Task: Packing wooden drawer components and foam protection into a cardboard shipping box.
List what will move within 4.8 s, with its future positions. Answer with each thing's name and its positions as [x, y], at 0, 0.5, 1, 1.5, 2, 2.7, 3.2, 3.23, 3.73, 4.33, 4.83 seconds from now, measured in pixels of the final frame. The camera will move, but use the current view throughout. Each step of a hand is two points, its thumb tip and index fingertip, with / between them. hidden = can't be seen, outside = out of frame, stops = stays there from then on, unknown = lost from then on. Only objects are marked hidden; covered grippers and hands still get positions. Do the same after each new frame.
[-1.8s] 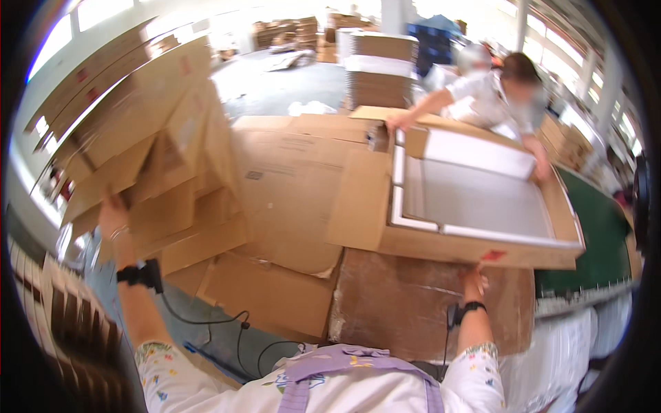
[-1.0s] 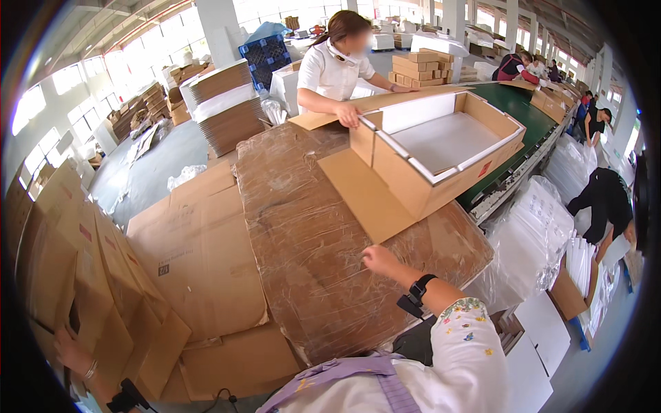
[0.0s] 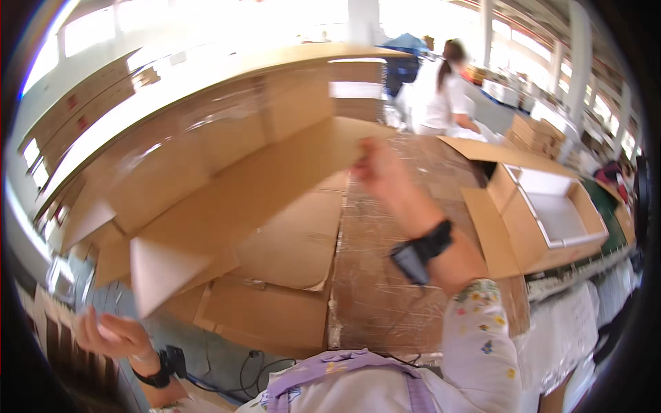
foam-lined cardboard box: [212, 155] [263, 164] [326, 177] [345, 193] [448, 204] [414, 239] [445, 236] [446, 237] [453, 234] [423, 260] [421, 250]
left hand: [100, 305]/[90, 296] [153, 139]/[148, 113] [200, 140]/[211, 102] [245, 156]/[266, 124] [344, 216]/[348, 185] [462, 281]/[480, 266] [396, 227]/[410, 214] [393, 226]/[406, 213] [437, 64]/[430, 48] [347, 177]/[343, 161] [358, 180]/[352, 164]
right hand: [362, 138]/[359, 142] [417, 166]/[406, 157] [444, 192]/[436, 186] [454, 222]/[447, 220] [534, 270]/[524, 258] [513, 323]/[513, 319] [486, 300]/[494, 285] [470, 302]/[480, 281] [477, 314]/[478, 300] [486, 315]/[488, 303] [476, 297]/[478, 287]

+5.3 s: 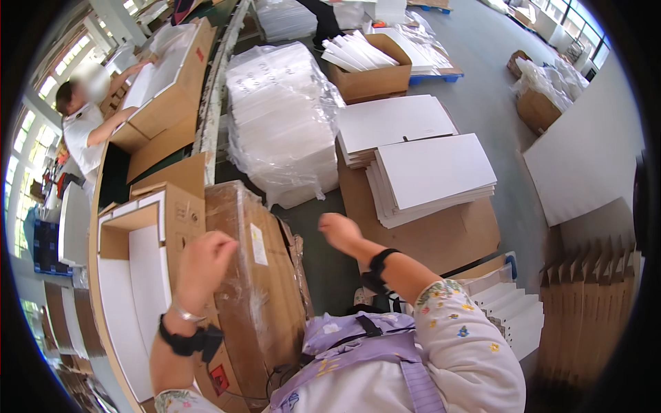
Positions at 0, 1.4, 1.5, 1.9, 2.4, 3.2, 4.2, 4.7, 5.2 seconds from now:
white notched panel: [395, 121] [383, 123] [383, 118] [403, 146] [421, 190] [390, 206] [117, 345] [150, 337] [150, 321]
plain white panel: [434, 170] [421, 163] [424, 161] [418, 189] [419, 181] [389, 200] [118, 348] [140, 347] [142, 326]
left hand: [234, 243]/[229, 242] [342, 139]/[338, 143] [348, 133]/[346, 135] [373, 191]/[372, 186] [385, 243]/[379, 239] [352, 223]/[348, 219] [161, 411]/[163, 410] outside [187, 373]/[170, 362]
right hand: [325, 228]/[326, 227] [424, 219]/[423, 222] [425, 219]/[425, 221] [406, 226]/[407, 227] [405, 244]/[402, 243] [443, 234]/[433, 233] [165, 287]/[165, 288] [163, 318]/[168, 321] [180, 321]/[186, 322]

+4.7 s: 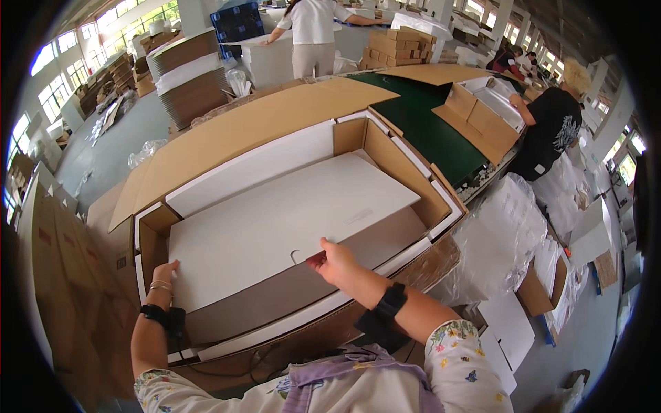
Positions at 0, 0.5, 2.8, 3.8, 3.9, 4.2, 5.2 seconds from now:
white notched panel: [289, 225] [304, 222] [273, 242] stops
plain white panel: [289, 228] [304, 224] hidden hidden hidden hidden hidden
left hand: [175, 260]/[176, 269] [251, 269]/[253, 245] [391, 233]/[408, 209] [416, 262]/[419, 246] [423, 306]/[427, 294] outside outside
right hand: [322, 237]/[317, 240] [315, 249]/[314, 252] [579, 230]/[583, 226] outside outside outside outside

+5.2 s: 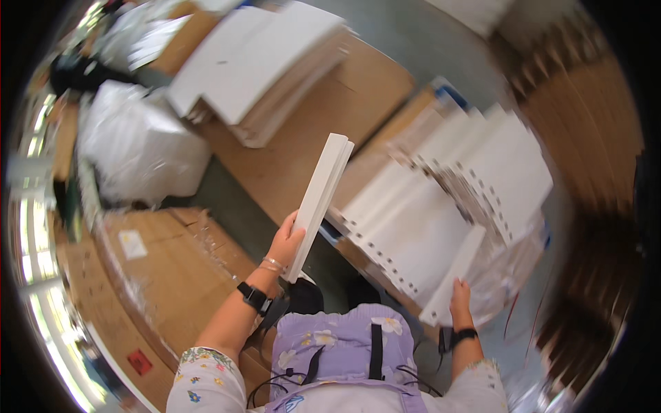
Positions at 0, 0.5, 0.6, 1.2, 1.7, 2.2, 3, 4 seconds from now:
white foam strip: hidden [146, 364] [146, 364] [146, 364] [146, 364] [146, 364] [146, 364] [165, 378]
white wooden rail with holes: [317, 204] [75, 355] [91, 381] outside outside outside stops
white wooden rail with holes: [326, 208] [70, 361] [86, 385] outside outside [159, 364] [171, 367] [168, 373]
white wooden rail with holes: [454, 277] [176, 243] [97, 281] [69, 333] [87, 312] [87, 319] stops
white wooden rail with holes: [449, 275] [231, 201] [148, 223] [84, 295] [107, 280] [101, 280] [121, 304] [123, 302]
left hand: [300, 229]/[295, 216] [107, 368]/[103, 359] [115, 386]/[113, 381] outside outside [177, 388]/[174, 387] [182, 382]/[180, 379] [163, 375]/[161, 374]
right hand: [452, 276]/[450, 278] [226, 205]/[235, 202] [149, 227]/[156, 218] [84, 295]/[85, 288] [101, 271]/[99, 268] [99, 275]/[97, 271] [110, 290]/[112, 296] [129, 340]/[129, 343]

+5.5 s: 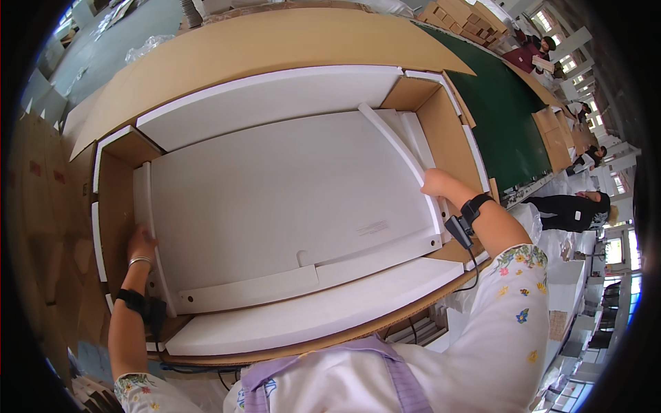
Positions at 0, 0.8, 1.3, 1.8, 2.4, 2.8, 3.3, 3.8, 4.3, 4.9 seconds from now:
foam-lined cardboard box: [284, 206] [284, 206] [284, 206] [284, 206] [284, 206] [284, 206] [284, 206] [284, 206] [256, 201] [254, 257]
white foam strip: [405, 157] [421, 177] [424, 180] [427, 179] [420, 178] [413, 176] [421, 187] stops
left hand: [155, 242]/[145, 231] [150, 243]/[141, 232] [148, 243]/[140, 231] [149, 242]/[140, 231] [149, 242]/[140, 232] [152, 243]/[142, 232] [118, 258]/[104, 245] [133, 285]/[125, 273] [150, 245]/[135, 227] [169, 249]/[173, 224]
right hand: [424, 194]/[428, 189] [430, 201]/[436, 202] [431, 221]/[439, 225] [434, 215]/[444, 215] [431, 216]/[438, 209] [430, 206]/[435, 205] [448, 200]/[451, 198] [407, 296]/[403, 284] [343, 296]/[363, 286] [230, 309]/[236, 299]

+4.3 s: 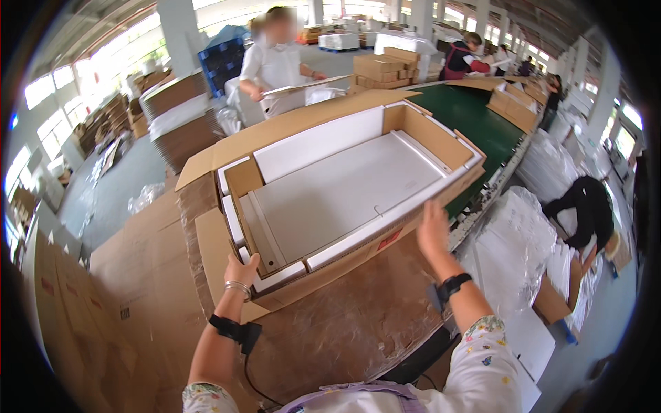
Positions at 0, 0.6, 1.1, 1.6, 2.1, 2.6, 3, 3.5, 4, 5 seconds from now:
foam-lined cardboard box: [341, 196] [366, 193] [309, 215] stops
foam-lined cardboard box: [46, 289] [46, 289] [46, 289] [46, 289] hidden [50, 337] [94, 332] [110, 292] [132, 297] [113, 323]
left hand: [259, 255]/[233, 254] [287, 238]/[282, 228] [194, 354]/[190, 346] unknown
right hand: [427, 221]/[433, 201] [348, 295]/[351, 283] [332, 360]/[327, 349] [331, 366]/[324, 355] [328, 359]/[320, 349] [313, 349]/[310, 345] [142, 379]/[144, 379] [164, 328]/[162, 322] [181, 343]/[178, 328] [170, 393]/[159, 387]

